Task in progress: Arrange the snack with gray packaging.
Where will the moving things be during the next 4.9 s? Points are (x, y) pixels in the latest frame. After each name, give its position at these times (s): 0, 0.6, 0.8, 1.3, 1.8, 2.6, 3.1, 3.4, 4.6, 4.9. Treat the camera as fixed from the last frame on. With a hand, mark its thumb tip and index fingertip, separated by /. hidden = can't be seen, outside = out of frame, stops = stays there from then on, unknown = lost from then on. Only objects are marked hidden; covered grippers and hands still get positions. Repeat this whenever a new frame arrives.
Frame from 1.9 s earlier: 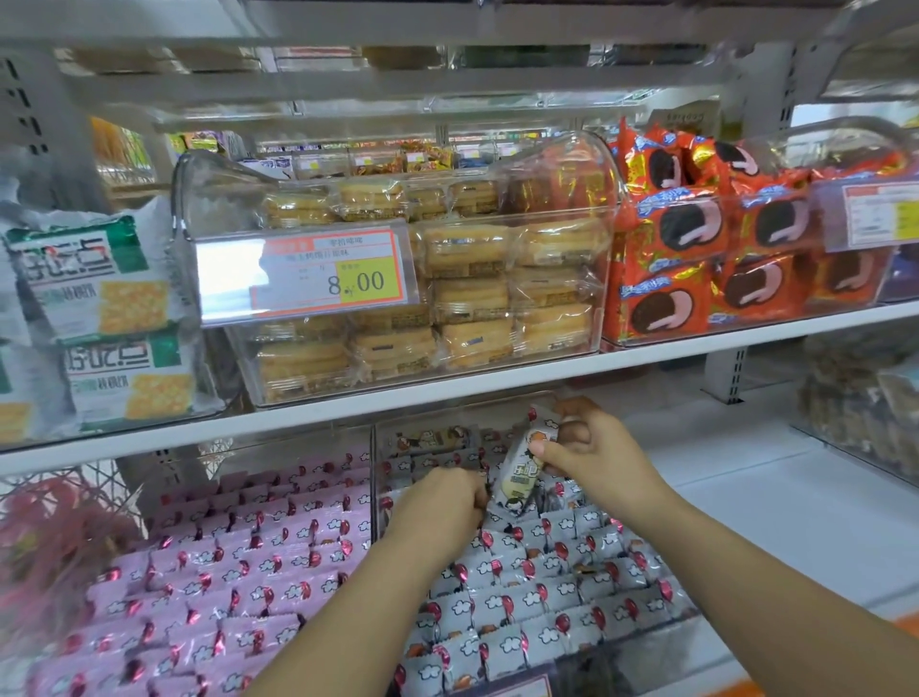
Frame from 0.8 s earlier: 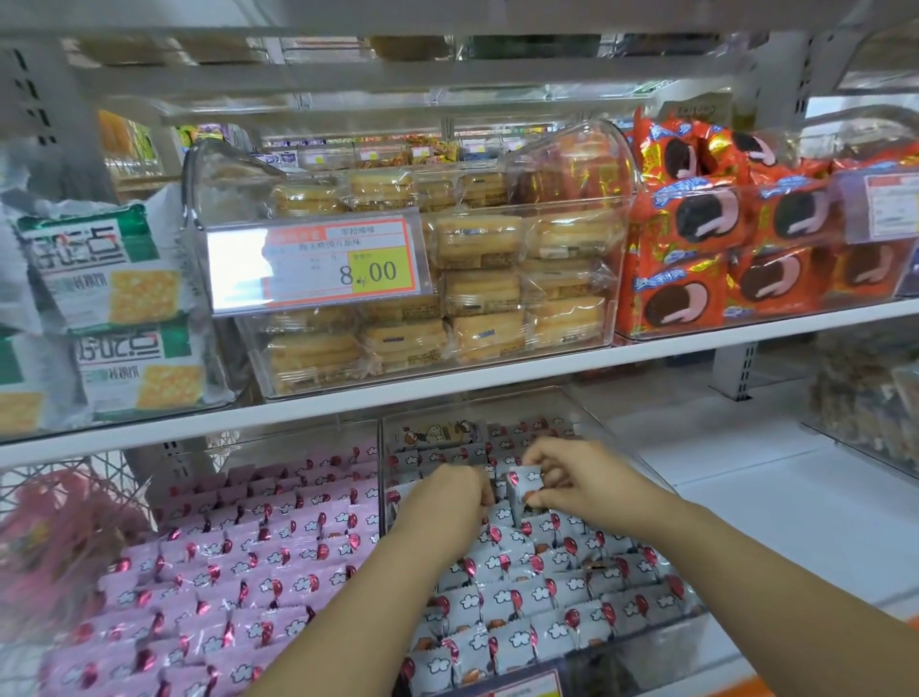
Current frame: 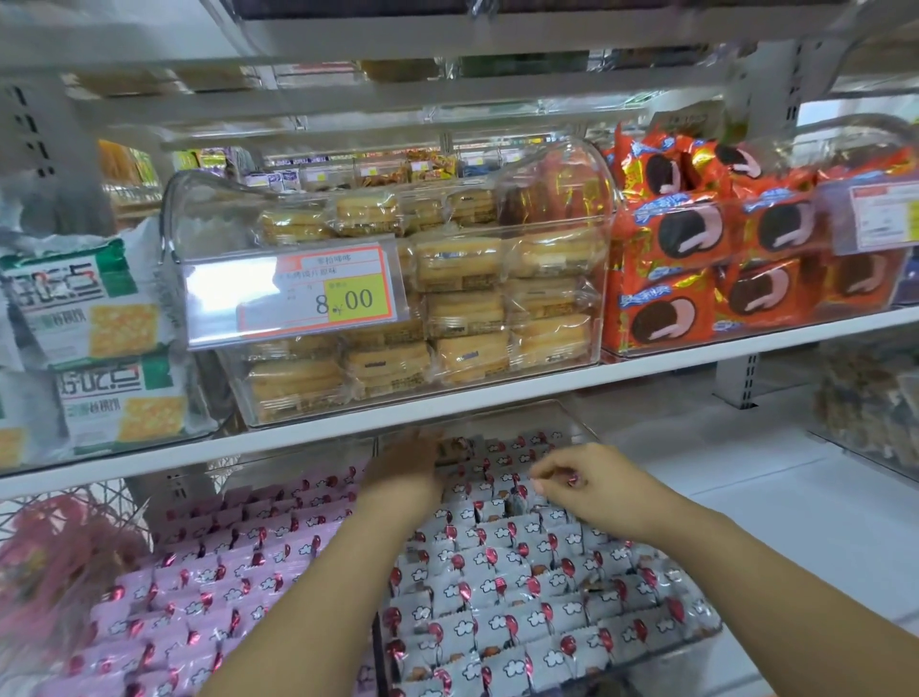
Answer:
gray snack packet: (448, 450) (451, 451) (450, 452) (518, 479) (493, 466) (523, 490) hidden hidden hidden hidden
left hand: (431, 472)/(444, 424) (407, 470)/(424, 428) (402, 467)/(427, 437) (498, 499)/(507, 455) (481, 447)/(465, 428) (518, 498)/(514, 478) (490, 502)/(511, 489) (486, 504)/(485, 504) (535, 598)/(525, 541) (542, 625)/(532, 554)
right hand: (530, 478)/(519, 473) (534, 489)/(525, 473) (535, 490)/(526, 473) (527, 465)/(517, 439) (534, 485)/(521, 470) (566, 492)/(575, 511) (554, 516)/(552, 527) (523, 508)/(502, 486) (567, 592)/(532, 548) (567, 609)/(538, 560)

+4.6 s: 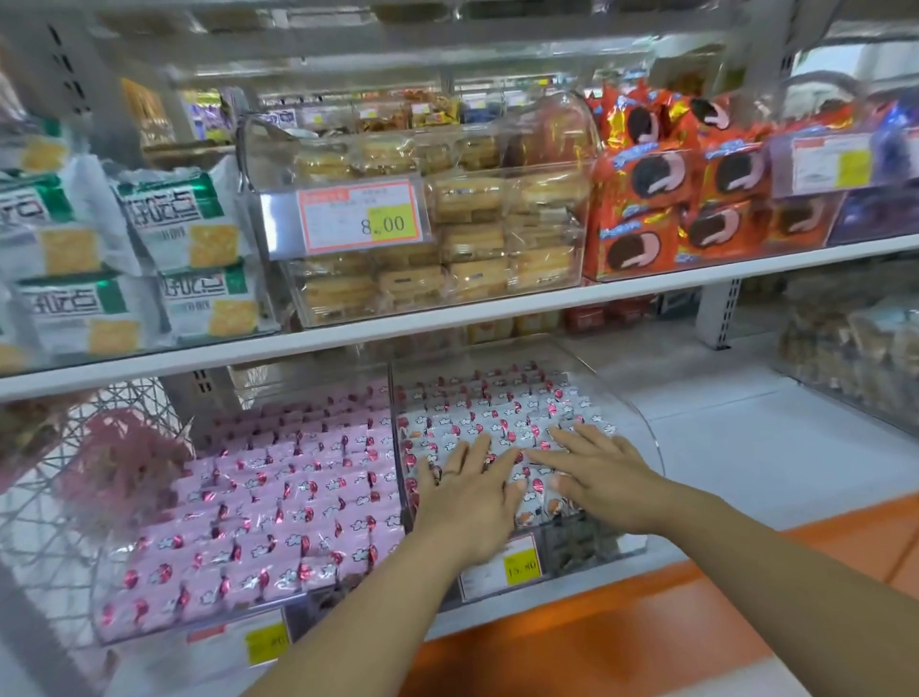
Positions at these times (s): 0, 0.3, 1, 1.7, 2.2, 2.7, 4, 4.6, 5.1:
left hand: (521, 475)/(516, 438) (526, 491)/(520, 447) (501, 433)/(498, 438) (522, 464)/(507, 428) (502, 451)/(491, 410) (406, 419)/(421, 389) (382, 424)/(397, 388) stops
right hand: (547, 471)/(521, 443) (546, 482)/(525, 452) (523, 439)/(514, 419) (529, 451)/(517, 428) (513, 442)/(505, 405) (444, 432)/(436, 401) (417, 412)/(419, 386) (404, 411)/(402, 394) (476, 388)/(500, 368)

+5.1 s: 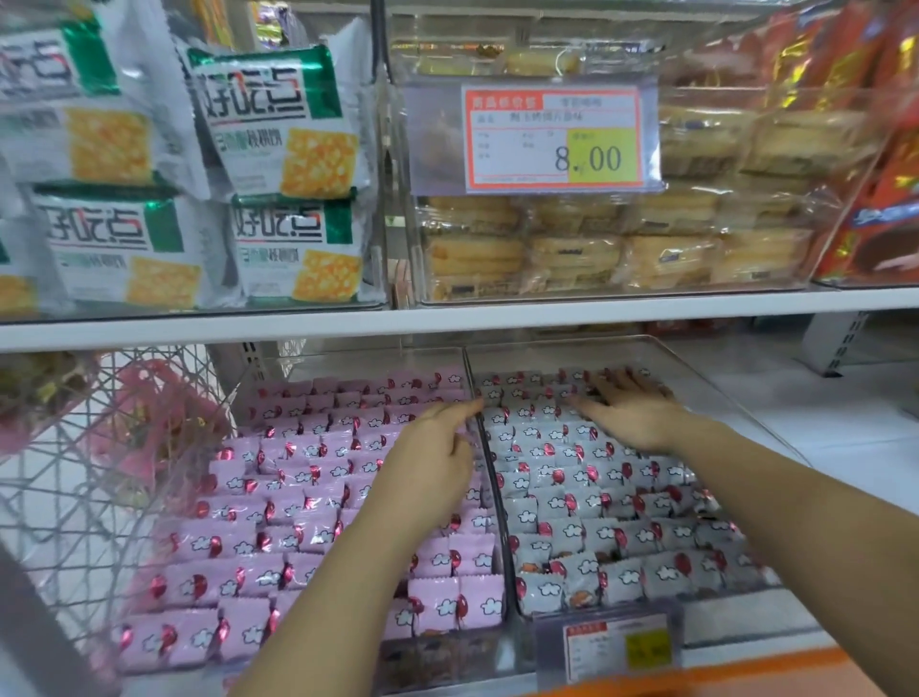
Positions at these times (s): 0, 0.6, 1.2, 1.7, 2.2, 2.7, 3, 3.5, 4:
left hand: (462, 428)/(486, 386) (383, 661)/(409, 527) (386, 576)/(393, 564) (332, 508)/(324, 451) (332, 471)/(321, 419) (317, 452)/(322, 413) (339, 430)/(333, 392) (336, 426)/(342, 389) (338, 398)/(340, 379)
right hand: (569, 395)/(590, 372) (405, 611)/(397, 580) (384, 598)/(398, 569) (340, 549)/(373, 467) (338, 484)/(368, 423) (358, 456)/(367, 411) (351, 432)/(365, 390) (355, 420)/(351, 383) (367, 445)/(356, 396)

